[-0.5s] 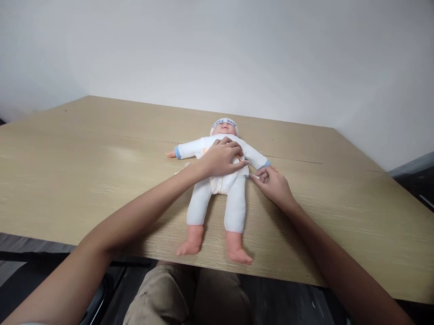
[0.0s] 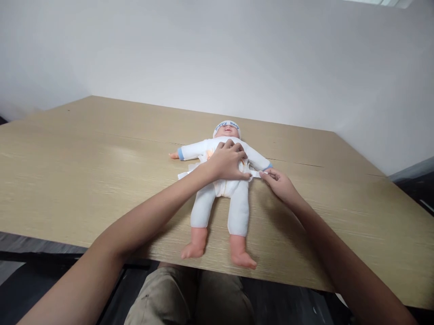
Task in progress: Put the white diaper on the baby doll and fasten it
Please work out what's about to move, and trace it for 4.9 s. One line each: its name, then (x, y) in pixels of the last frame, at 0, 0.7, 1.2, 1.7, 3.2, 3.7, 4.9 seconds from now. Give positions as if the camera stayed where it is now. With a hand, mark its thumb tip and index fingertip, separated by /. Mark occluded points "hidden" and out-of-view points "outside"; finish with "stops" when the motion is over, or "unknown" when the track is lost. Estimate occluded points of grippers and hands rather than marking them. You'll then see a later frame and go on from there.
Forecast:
left hand: (250, 176)/(245, 160) (249, 175)/(245, 159) (222, 160)/(229, 147) (193, 170)/(185, 169) (215, 149)/(209, 153) (206, 150)/(204, 146) (218, 191)/(212, 188)
right hand: (259, 171)/(262, 178) (248, 167)/(242, 160) (246, 176)/(239, 158) (222, 158)/(220, 147) (215, 149)/(212, 140) (238, 152)/(228, 149) (226, 195)/(228, 192)

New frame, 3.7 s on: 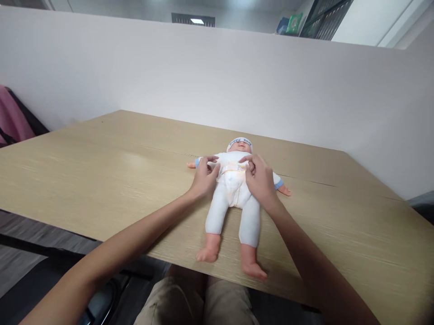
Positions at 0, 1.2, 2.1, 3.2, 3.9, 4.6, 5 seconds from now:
left hand: (221, 163)/(218, 159) (231, 201)/(225, 199) (228, 199)/(213, 189) (228, 198)/(225, 193) (229, 196)/(226, 195) (216, 189)/(217, 183) (216, 167)/(211, 158)
right hand: (250, 167)/(241, 163) (238, 206)/(239, 204) (240, 201)/(252, 196) (242, 200)/(249, 200) (239, 202)/(243, 204) (259, 202)/(256, 199) (258, 173)/(260, 169)

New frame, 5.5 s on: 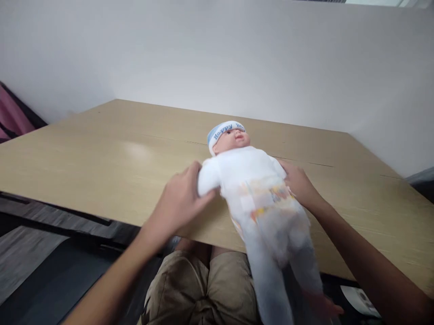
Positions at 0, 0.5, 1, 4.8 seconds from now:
baby doll in white outfit: (261, 199) outside outside outside
white diaper with orange print: (270, 217) outside outside (228, 301)
left hand: (217, 189)/(203, 182) outside outside outside
right hand: (271, 174)/(262, 164) (255, 311)/(233, 280) outside (249, 257)/(251, 246)

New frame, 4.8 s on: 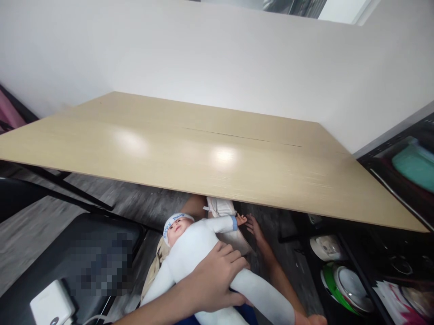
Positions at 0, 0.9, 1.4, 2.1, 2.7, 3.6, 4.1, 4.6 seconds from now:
baby doll in white outfit: (207, 271) (203, 273) (203, 288) (231, 202) (227, 162) (229, 141) (229, 138) (228, 135)
left hand: (252, 310)/(247, 273) (231, 305)/(238, 275) (173, 296)/(172, 265) (200, 177)/(197, 171) (203, 148)/(196, 147) (203, 133)/(199, 127) (202, 133)/(198, 124) (207, 216)/(207, 217)
right hand: (236, 209)/(238, 204) (213, 232)/(213, 224) (211, 239)/(210, 231) (264, 186)/(268, 183) (250, 157)/(255, 159) (252, 141)/(254, 138) (254, 143)/(260, 135) (252, 224)/(252, 220)

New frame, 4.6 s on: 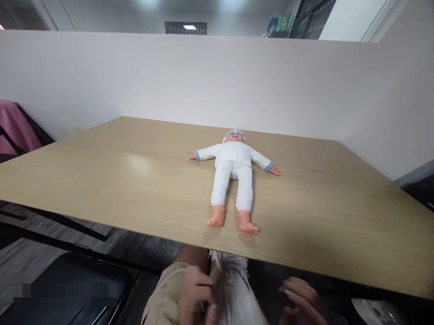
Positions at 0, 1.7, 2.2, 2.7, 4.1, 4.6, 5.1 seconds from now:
baby doll in white outfit: (234, 162) (234, 162) (234, 162) (234, 162) (239, 151) (228, 155) (234, 164)
white diaper with orange print: (232, 287) (224, 322) (218, 261) (219, 251) hidden hidden (229, 194)
left hand: (206, 293)/(206, 292) outside/(213, 286) unknown
right hand: (273, 298)/(272, 288) (237, 296)/(239, 264) (214, 259)/(217, 229) (220, 258)/(218, 230) unknown

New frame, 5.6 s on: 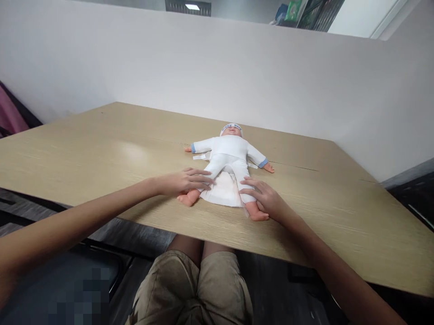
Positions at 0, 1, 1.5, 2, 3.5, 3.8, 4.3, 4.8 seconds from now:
white diaper with orange print: (224, 188) (230, 175) (229, 157) (229, 165) (227, 171) (228, 171) (226, 170) (228, 167)
left hand: (192, 190)/(211, 191) (215, 166)/(214, 168) (221, 142)/(221, 142) (220, 143)/(217, 147) (248, 168)/(247, 158) (248, 169)/(247, 158) (247, 169)/(246, 158) (216, 155)/(223, 148)
right hand: (256, 193)/(240, 194) (245, 173)/(242, 177) (239, 141)/(237, 147) (244, 149)/(245, 157) (256, 172)/(261, 180) (256, 161)/(260, 169) (245, 159)/(243, 159) (244, 169)/(238, 155)

